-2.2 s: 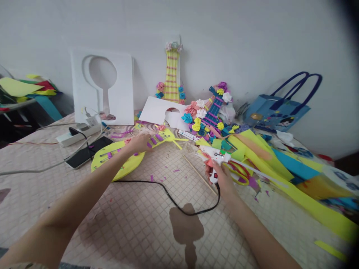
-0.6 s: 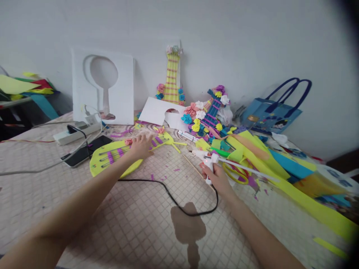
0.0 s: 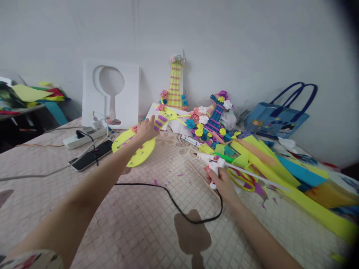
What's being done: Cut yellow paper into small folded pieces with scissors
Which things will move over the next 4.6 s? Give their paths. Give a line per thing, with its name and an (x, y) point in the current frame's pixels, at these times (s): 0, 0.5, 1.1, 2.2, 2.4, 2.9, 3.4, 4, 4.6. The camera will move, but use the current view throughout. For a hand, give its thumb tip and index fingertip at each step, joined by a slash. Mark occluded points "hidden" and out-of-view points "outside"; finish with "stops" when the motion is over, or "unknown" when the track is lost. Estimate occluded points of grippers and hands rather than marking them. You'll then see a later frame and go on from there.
white hot glue gun with black cord: (213, 164) (214, 164) (224, 162) (235, 161) (243, 170) (245, 181) (221, 158) (179, 136) (180, 138)
thin wooden stick: (200, 176) (200, 176) (200, 176) (156, 182) (145, 202) hidden hidden (168, 155) (172, 160)
left hand: (159, 131)/(155, 118) (161, 132)/(155, 120) (179, 165)/(179, 164) (145, 185)/(146, 186) (138, 195)/(138, 199) unknown
right hand: (208, 169)/(210, 178) (209, 168)/(210, 177) (219, 165)/(218, 173) (231, 163)/(229, 168) (241, 170)/(236, 171) (250, 179)/(243, 180) (214, 164)/(216, 174) (177, 142)/(178, 140) (188, 153)/(185, 151)

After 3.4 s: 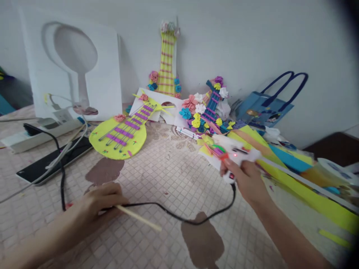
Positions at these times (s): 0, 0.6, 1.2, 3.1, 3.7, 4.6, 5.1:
white hot glue gun with black cord: (234, 155) (175, 128) stops
thin wooden stick: hidden (169, 154) (173, 159) (202, 156) (207, 161) (208, 167) (208, 167)
right hand: (225, 162)/(225, 172) (173, 136)/(173, 133) (191, 149)/(185, 147) (215, 168)/(212, 166) (214, 168)/(211, 166) (241, 155)/(241, 160) (226, 152)/(226, 154)

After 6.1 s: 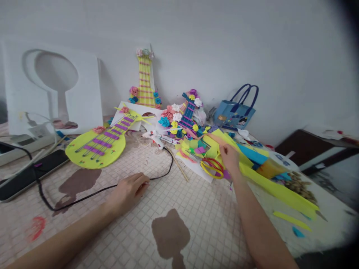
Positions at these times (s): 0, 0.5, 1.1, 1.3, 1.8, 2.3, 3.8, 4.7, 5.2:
pink crepe paper strip: (218, 140) (214, 139) (195, 162) (176, 178) (165, 190) (155, 182) (171, 196) (176, 201) (184, 171)
long yellow crepe paper sheet: (259, 178) (259, 178) (259, 178) (259, 178) (259, 178) (259, 178) (258, 148) (252, 177) (252, 177)
left hand: (146, 184)/(148, 186) (148, 184)/(148, 186) (152, 187)/(155, 183) (162, 191)/(165, 177) (152, 180)/(154, 177) (143, 174)/(139, 177) (149, 184)/(148, 186) (149, 183)/(149, 183) (150, 192)/(151, 190)
right hand: (220, 146)/(221, 152) (217, 141)/(217, 140) (206, 170)/(203, 170) (186, 195)/(181, 196) (186, 198)/(182, 185) (171, 182)/(174, 183) (250, 126)/(251, 126) (156, 196)/(153, 187) (183, 162)/(185, 167)

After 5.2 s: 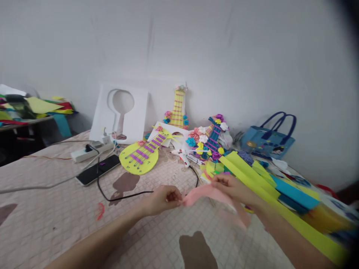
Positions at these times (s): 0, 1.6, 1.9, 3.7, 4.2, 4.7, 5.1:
pink crepe paper strip: (212, 194) (183, 193) (195, 196) (235, 175) (238, 181) stops
short yellow crepe paper sheet: (262, 173) (262, 173) (262, 173) (262, 173) (260, 169) (253, 170) (252, 166)
left hand: (182, 205)/(181, 203) (179, 188)/(179, 199) (175, 186)/(176, 194) unknown

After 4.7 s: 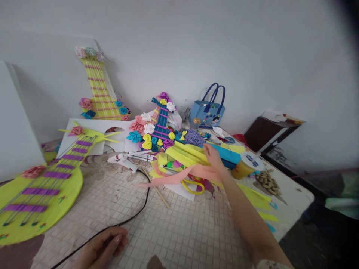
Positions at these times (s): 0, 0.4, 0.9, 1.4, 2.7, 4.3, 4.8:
bright blue crepe paper sheet: (228, 155) (227, 156) (226, 155) (208, 140) (203, 152) (205, 163) (205, 163)
right hand: (205, 150)/(202, 146) (206, 154)/(206, 147) (206, 152)/(207, 149) (213, 136)/(212, 138) (211, 147)/(213, 144) (206, 139)/(204, 143) (210, 140)/(211, 137)

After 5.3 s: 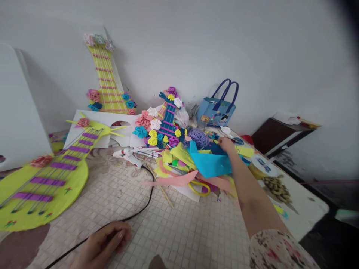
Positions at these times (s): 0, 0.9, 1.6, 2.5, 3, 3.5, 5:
pink crepe paper strip: (190, 176) (190, 176) (190, 176) (189, 171) (182, 195) (133, 231) (152, 192)
long yellow crepe paper sheet: (228, 182) (228, 182) (241, 195) (248, 218) stops
bright blue crepe paper sheet: (210, 164) (209, 140) (228, 158) stops
left hand: (125, 233)/(130, 235) (126, 236)/(131, 236) (126, 237)/(131, 235) (131, 241)/(136, 236) (159, 255)/(163, 236) unknown

